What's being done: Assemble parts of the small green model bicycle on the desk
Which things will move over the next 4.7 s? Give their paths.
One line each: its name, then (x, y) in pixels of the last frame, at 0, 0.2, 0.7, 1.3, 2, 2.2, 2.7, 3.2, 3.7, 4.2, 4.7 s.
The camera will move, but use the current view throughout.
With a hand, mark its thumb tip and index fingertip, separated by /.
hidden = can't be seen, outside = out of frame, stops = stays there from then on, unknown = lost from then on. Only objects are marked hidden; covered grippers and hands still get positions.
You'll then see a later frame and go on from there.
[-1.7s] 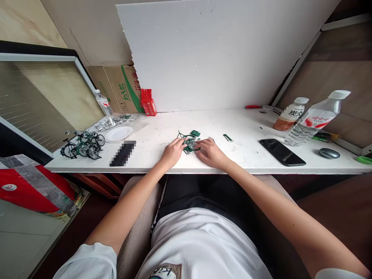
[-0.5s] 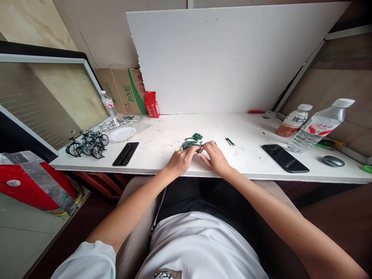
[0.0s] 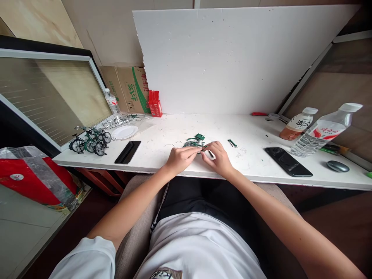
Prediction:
green model bicycle frame: (196, 150) (191, 147) (192, 145) (192, 148) (195, 149) (196, 150) (196, 152) (176, 138) (182, 140) stops
left hand: (196, 151)/(201, 152) (193, 145)/(193, 141) (191, 143)/(192, 147) (196, 146)/(195, 149) (196, 150)/(195, 145) (194, 151)/(194, 136) (193, 150)/(202, 145) (179, 134)/(178, 137) (185, 141)/(183, 141) (188, 145)/(185, 142) (188, 146)/(185, 142)
right hand: (203, 152)/(202, 152) (203, 152)/(203, 152) (201, 153)/(201, 154) (202, 151)/(201, 152) (208, 145)/(207, 150) (207, 148)/(207, 153) (204, 149)/(204, 155) (200, 157)/(195, 156) (200, 156)/(194, 154) (192, 168)/(187, 164) (195, 160)/(193, 161)

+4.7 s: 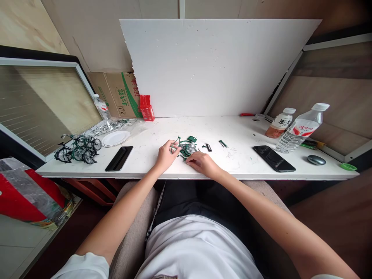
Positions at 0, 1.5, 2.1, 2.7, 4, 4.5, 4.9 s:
green model bicycle frame: (176, 145) (179, 147) (179, 148) (183, 147) (183, 146) (178, 151) (172, 143)
left hand: (180, 148)/(177, 145) (182, 150)/(181, 144) (181, 151)/(182, 144) (180, 150)/(185, 145) (185, 147)/(180, 142) (192, 149)/(196, 156) (183, 142)/(186, 152)
right hand: (187, 163)/(185, 163) (197, 150)/(198, 148) (197, 150)/(199, 149) (194, 154)/(193, 145) (194, 152)/(193, 149) (192, 153)/(192, 152) (194, 151)/(191, 147)

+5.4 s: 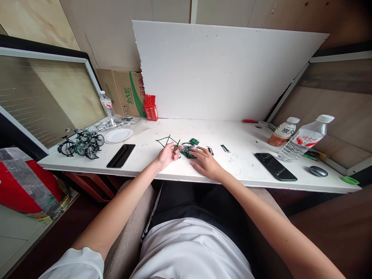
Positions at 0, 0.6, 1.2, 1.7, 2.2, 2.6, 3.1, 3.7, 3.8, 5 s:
green model bicycle frame: (167, 143) (168, 143) (158, 142) (168, 146) (171, 151) (172, 152) (172, 152) (172, 152) (172, 152) hidden
left hand: (175, 142)/(180, 147) (175, 141)/(181, 148) (170, 140)/(165, 149) (172, 147)/(169, 153) (176, 152)/(175, 154) (177, 153)/(176, 155) (176, 152)/(178, 154) stops
right hand: (192, 163)/(188, 152) (195, 161)/(192, 153) (195, 161)/(192, 155) (205, 155)/(208, 140) (204, 155)/(206, 144) (197, 157)/(198, 149) (197, 158)/(193, 153) (196, 160)/(192, 154) (196, 159)/(192, 154) (196, 158)/(196, 145)

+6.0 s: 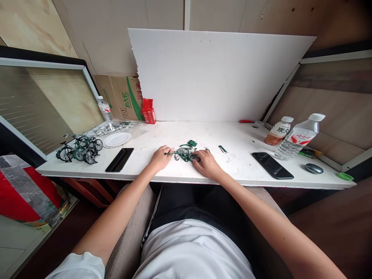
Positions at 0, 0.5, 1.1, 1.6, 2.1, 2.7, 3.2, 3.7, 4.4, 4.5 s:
green model bicycle frame: (169, 153) (169, 154) (170, 154) (170, 151) (167, 150) (172, 155) (174, 158) stops
left hand: (173, 150)/(171, 157) (173, 151)/(172, 156) (173, 151)/(174, 155) (175, 150)/(176, 156) (176, 151)/(172, 156) (178, 156)/(174, 159) stops
right hand: (193, 160)/(192, 155) (198, 149)/(194, 145) (194, 146)/(192, 146) (191, 146)/(188, 145) (184, 153)/(182, 152) (184, 155)/(183, 154) (183, 157)/(184, 156) stops

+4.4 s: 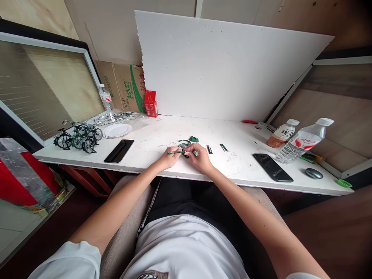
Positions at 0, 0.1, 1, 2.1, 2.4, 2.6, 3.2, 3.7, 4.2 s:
green model bicycle frame: (176, 153) (176, 153) (176, 151) (174, 144) (169, 141) (165, 143) (166, 147) stops
left hand: (181, 150)/(176, 155) (181, 151)/(176, 155) (180, 149)/(177, 155) (174, 142)/(172, 142) (169, 140)/(166, 138) (165, 141)/(162, 138) (165, 145)/(166, 144) (166, 145)/(164, 142) (164, 145)/(167, 145)
right hand: (185, 150)/(186, 152) (185, 151)/(186, 154) (184, 152)/(184, 151) (179, 157)/(176, 158) (181, 156)/(177, 158) stops

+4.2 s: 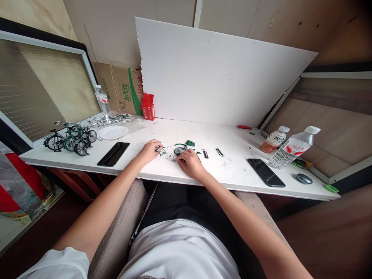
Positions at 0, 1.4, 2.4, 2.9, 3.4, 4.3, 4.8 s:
left hand: (161, 149)/(164, 149) (162, 147)/(164, 146) (169, 151)/(168, 154) (168, 152)/(167, 154) (168, 152)/(168, 154) (165, 152)/(165, 154) (161, 152)/(160, 155)

